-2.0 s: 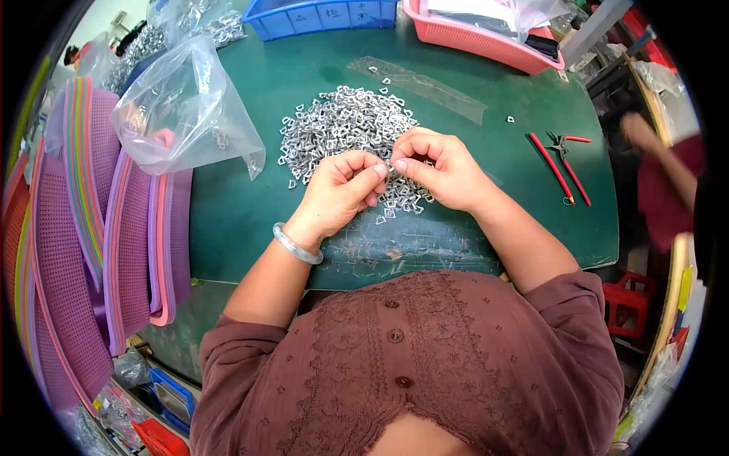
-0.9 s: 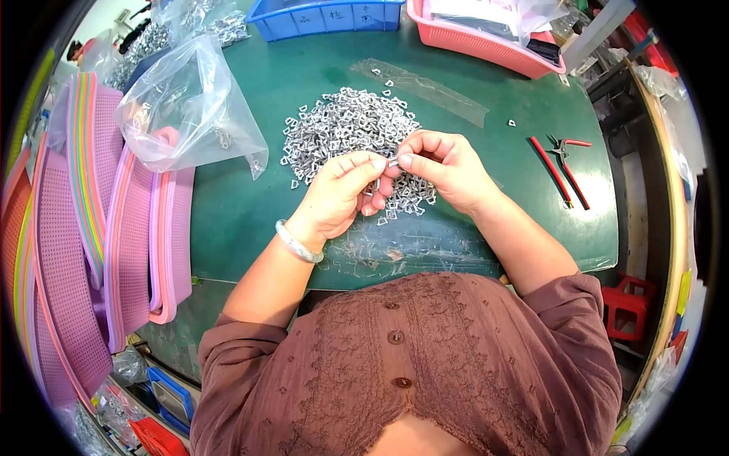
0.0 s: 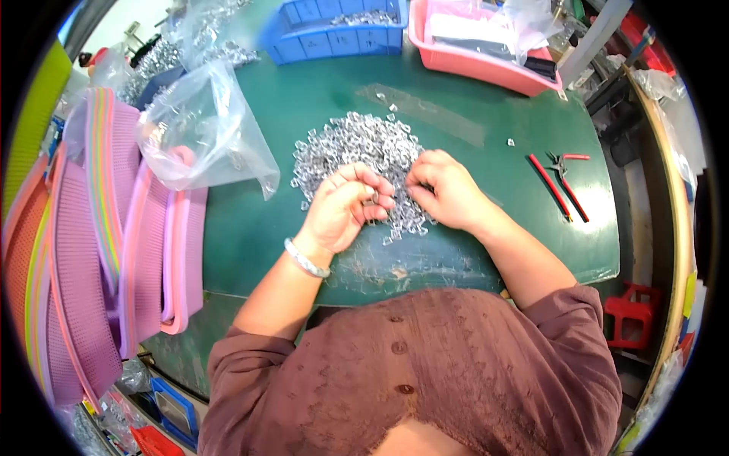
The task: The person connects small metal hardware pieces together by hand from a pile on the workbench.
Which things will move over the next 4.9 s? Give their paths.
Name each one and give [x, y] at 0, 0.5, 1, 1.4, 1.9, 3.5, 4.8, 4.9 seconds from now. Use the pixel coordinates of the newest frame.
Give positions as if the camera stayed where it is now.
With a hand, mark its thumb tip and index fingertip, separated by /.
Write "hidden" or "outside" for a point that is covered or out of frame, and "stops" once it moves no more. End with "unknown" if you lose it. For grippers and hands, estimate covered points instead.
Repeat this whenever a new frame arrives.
left hand: [369, 186]/[375, 180] [394, 196]/[397, 200] [389, 189]/[392, 189] [386, 189]/[393, 192] [389, 188]/[393, 194] [384, 186]/[389, 195] [361, 176]/[370, 173] [365, 178]/[373, 174]
right hand: [415, 192]/[415, 186] [407, 192]/[409, 190] [404, 186]/[401, 189] [405, 186]/[403, 192] [408, 190]/[405, 191] [404, 188]/[399, 191] [408, 190]/[406, 183] [407, 188]/[406, 183]

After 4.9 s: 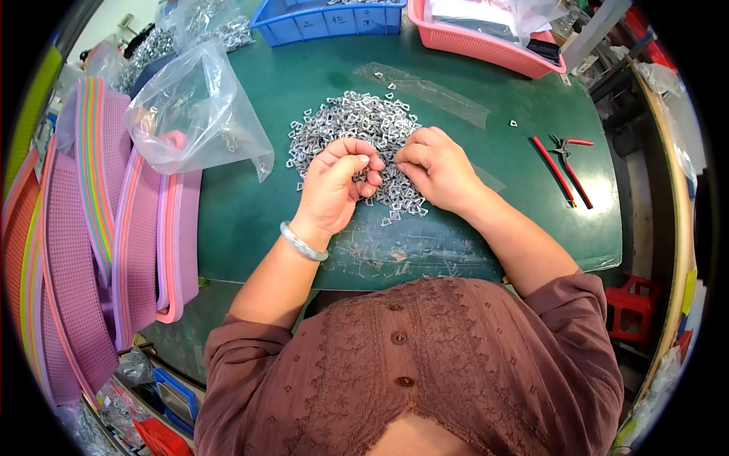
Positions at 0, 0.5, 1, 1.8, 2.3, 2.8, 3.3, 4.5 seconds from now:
left hand: [362, 157]/[370, 152] [388, 170]/[390, 172] [380, 162]/[382, 162] [382, 163]/[388, 168] [383, 164]/[388, 166] [355, 151]/[362, 150] [360, 150]/[363, 153] [378, 162]/[388, 164]
right hand: [406, 167]/[405, 162] [404, 165]/[403, 165] [401, 164]/[399, 167] [404, 162]/[401, 166] [406, 164]/[400, 162] [410, 178]/[405, 173] [401, 180]/[400, 177] [402, 166]/[403, 169]

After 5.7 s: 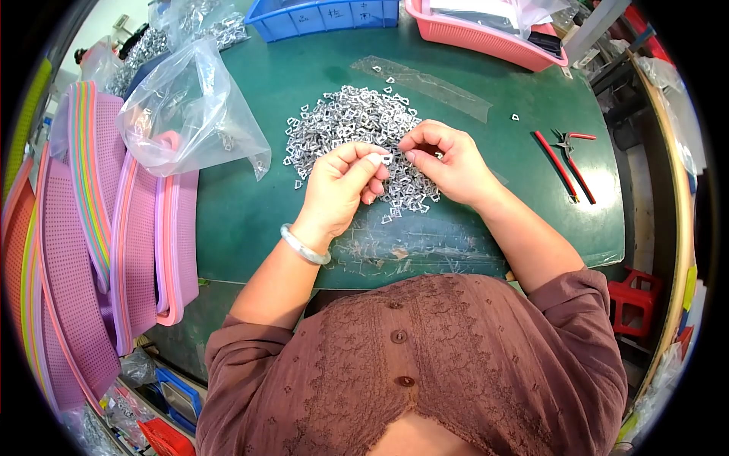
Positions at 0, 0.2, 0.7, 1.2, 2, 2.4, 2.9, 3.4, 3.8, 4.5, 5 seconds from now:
left hand: [375, 157]/[384, 155] [355, 150]/[367, 148] [368, 154]/[377, 152] [385, 164]/[386, 161] [380, 158]/[385, 163] [380, 158]/[384, 164] [382, 162]/[386, 159] [370, 154]/[374, 153] [360, 154]/[369, 146] [385, 161]/[393, 168] [381, 160]/[393, 167]

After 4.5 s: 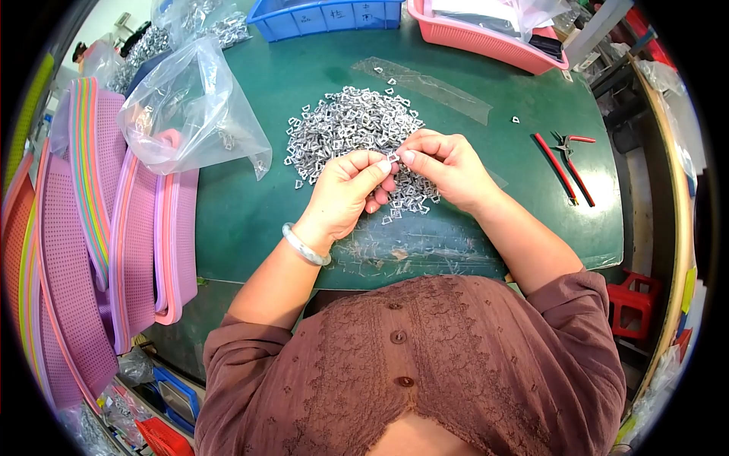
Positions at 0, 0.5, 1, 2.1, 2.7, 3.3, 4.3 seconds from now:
right hand: [406, 158]/[399, 161] [406, 160]/[399, 162] [406, 165]/[398, 161] [409, 164]/[407, 160] [406, 168]/[402, 161] [422, 187]/[415, 179] [409, 163]/[402, 160]

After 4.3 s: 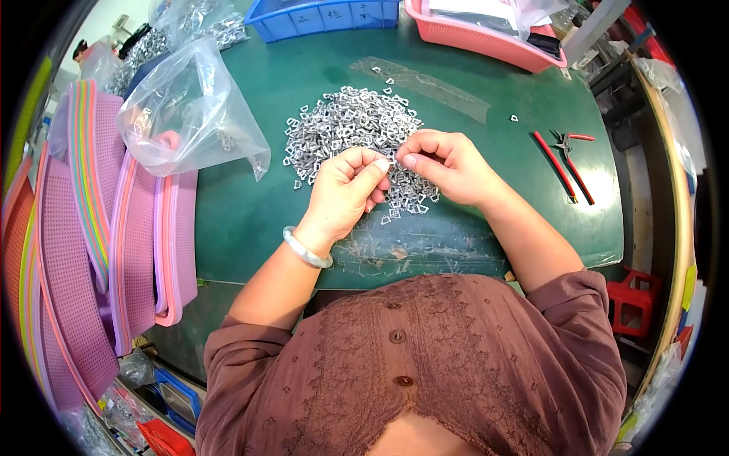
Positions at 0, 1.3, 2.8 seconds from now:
left hand: [384, 162]/[389, 167] [360, 156]/[369, 152] [380, 162]/[387, 168]
right hand: [407, 163]/[401, 159] [418, 177]/[414, 172] [405, 161]/[404, 155]

